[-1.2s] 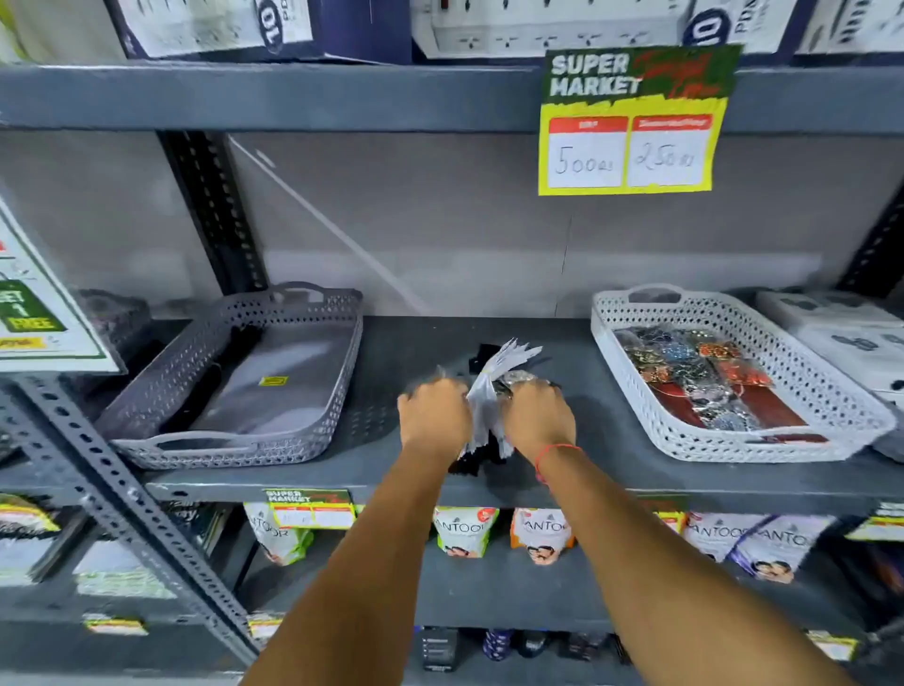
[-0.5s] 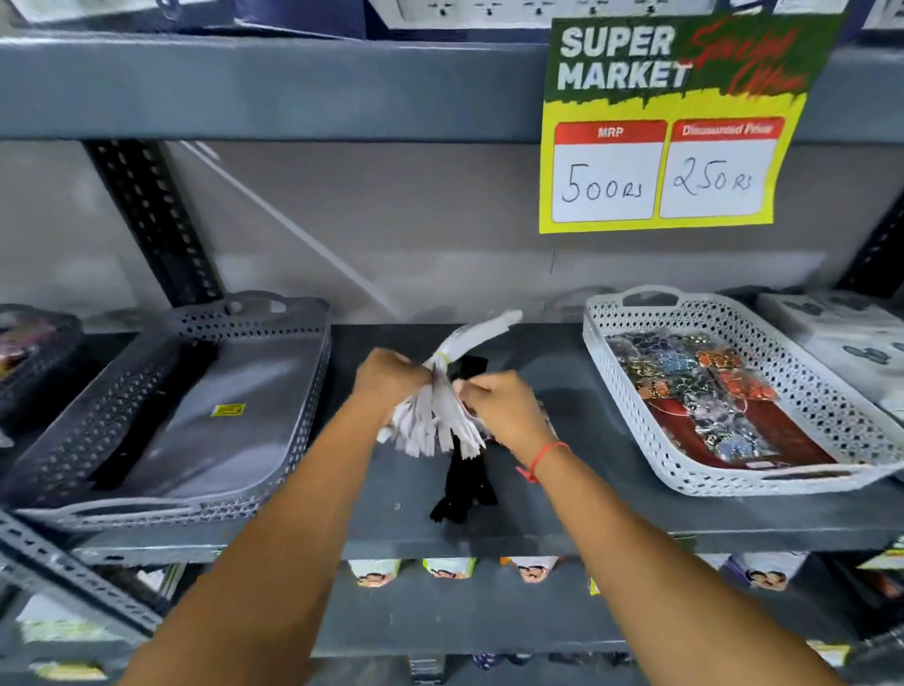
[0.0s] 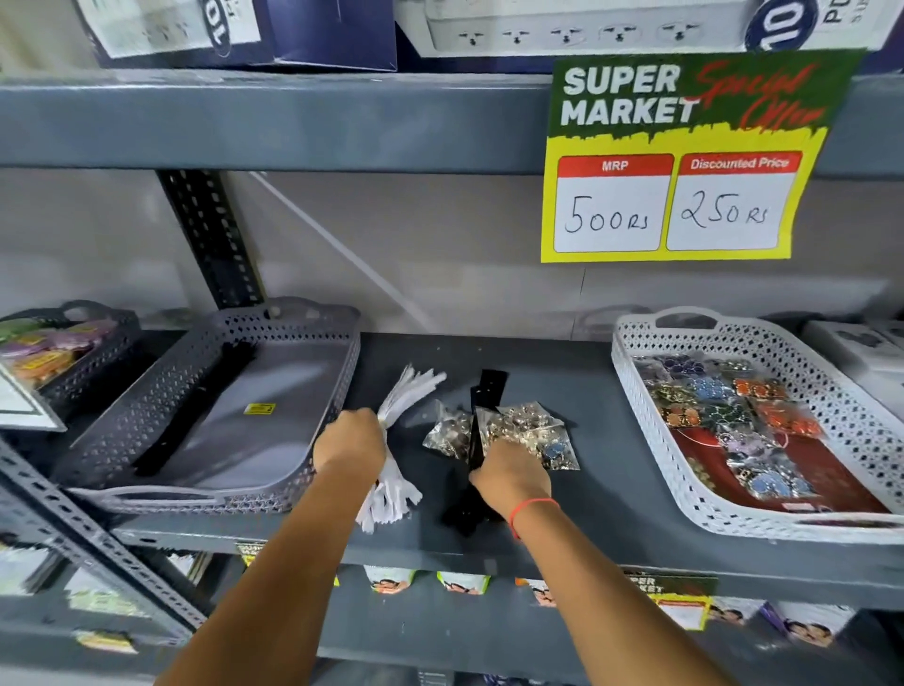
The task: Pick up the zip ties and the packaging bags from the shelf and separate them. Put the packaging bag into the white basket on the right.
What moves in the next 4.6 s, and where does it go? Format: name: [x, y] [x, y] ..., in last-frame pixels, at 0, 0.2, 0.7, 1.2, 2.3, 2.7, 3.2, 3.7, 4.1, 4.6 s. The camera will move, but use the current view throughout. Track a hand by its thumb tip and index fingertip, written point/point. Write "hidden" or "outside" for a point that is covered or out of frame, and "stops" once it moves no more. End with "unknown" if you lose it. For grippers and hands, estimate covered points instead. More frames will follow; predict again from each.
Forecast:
white zip tie bundle: [386, 450] [380, 442] [344, 457] [351, 449] stops
black zip tie bundle: [476, 455] [478, 446] [373, 433] [385, 424] stops
clear bag of metal buttons: [448, 433] [448, 433] [448, 433] [454, 429] [503, 506] [505, 504] [505, 504] [506, 503] [511, 476] [716, 415]
clear bag of silver buttons: [530, 417] [530, 417] [530, 417] [525, 408] [562, 468] [587, 508] [587, 508] [576, 503] [591, 469] [803, 412]
clear bag of blue and metal buttons: [551, 448] [551, 448] [551, 448] [551, 448] [551, 448] [543, 450] [565, 431] stops
left hand: [361, 433]/[358, 429] [342, 438]/[352, 428] [320, 394]/[326, 390] [429, 437]/[429, 435] [477, 483]/[464, 480] [493, 440]/[481, 438] [467, 417]/[481, 414] [500, 492]/[491, 486] [505, 465]/[500, 459] [702, 403]/[700, 387]
right hand: [485, 469]/[491, 462] [470, 451]/[487, 467] [383, 442]/[382, 436] [547, 412]/[533, 383] [573, 479]/[568, 443] [554, 441]/[554, 413] [561, 430]/[563, 427] [592, 505]/[599, 505] [592, 470]/[604, 454] [813, 421]/[816, 419]

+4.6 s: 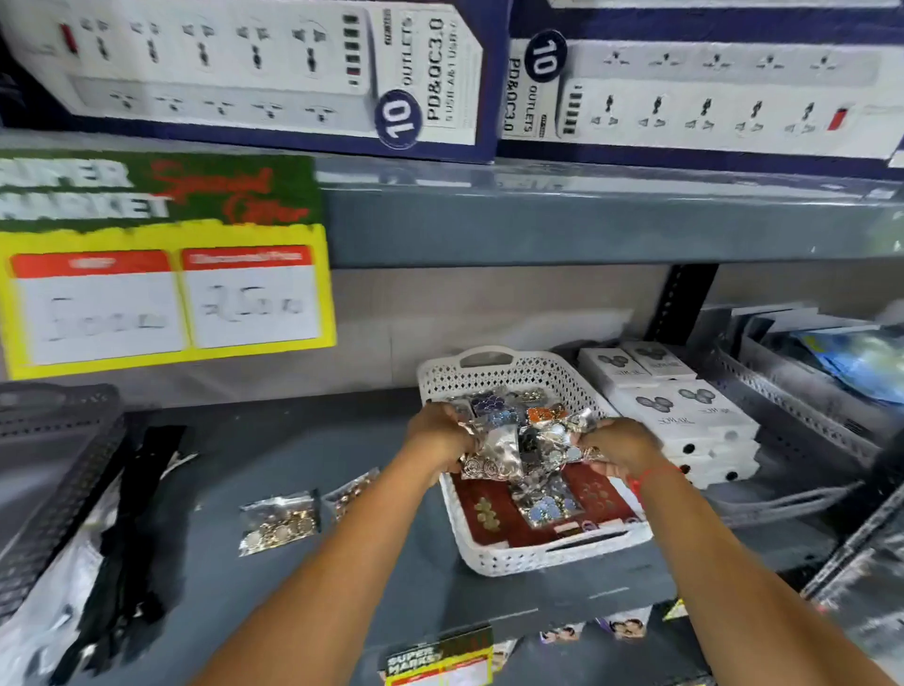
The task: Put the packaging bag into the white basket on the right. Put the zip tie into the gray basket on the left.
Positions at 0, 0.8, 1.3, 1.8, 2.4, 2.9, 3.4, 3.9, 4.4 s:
white zip tie bundle: [64, 580] [64, 580] [64, 580] [64, 580] [64, 580] [64, 580] [64, 580] [95, 524] outside
black zip tie bundle: [127, 545] [127, 545] [127, 545] [127, 545] [127, 545] [127, 545] [127, 545] [139, 531] outside
clear bag of gold buttons: [278, 523] [278, 523] [285, 521] [321, 464] [523, 488] [508, 498] hidden hidden hidden
clear bag of silver buttons: [568, 436] [584, 454] [584, 454] hidden hidden hidden hidden hidden hidden
clear bag of blue and metal buttons: [350, 495] [350, 495] [361, 497] [385, 443] [583, 489] [595, 489] hidden hidden hidden
left hand: [475, 445]/[474, 430] [378, 406]/[377, 410] [254, 535]/[251, 519] [301, 487]/[298, 480] [490, 483]/[479, 458] [446, 461]/[446, 447] [84, 549]/[82, 563] [94, 571]/[119, 535] outside
right hand: [571, 444]/[576, 440] [495, 407]/[496, 405] [376, 494]/[395, 478] [387, 442]/[394, 426] [604, 483]/[607, 462] [610, 416]/[604, 417] [191, 521]/[224, 509] [174, 557]/[143, 571] outside

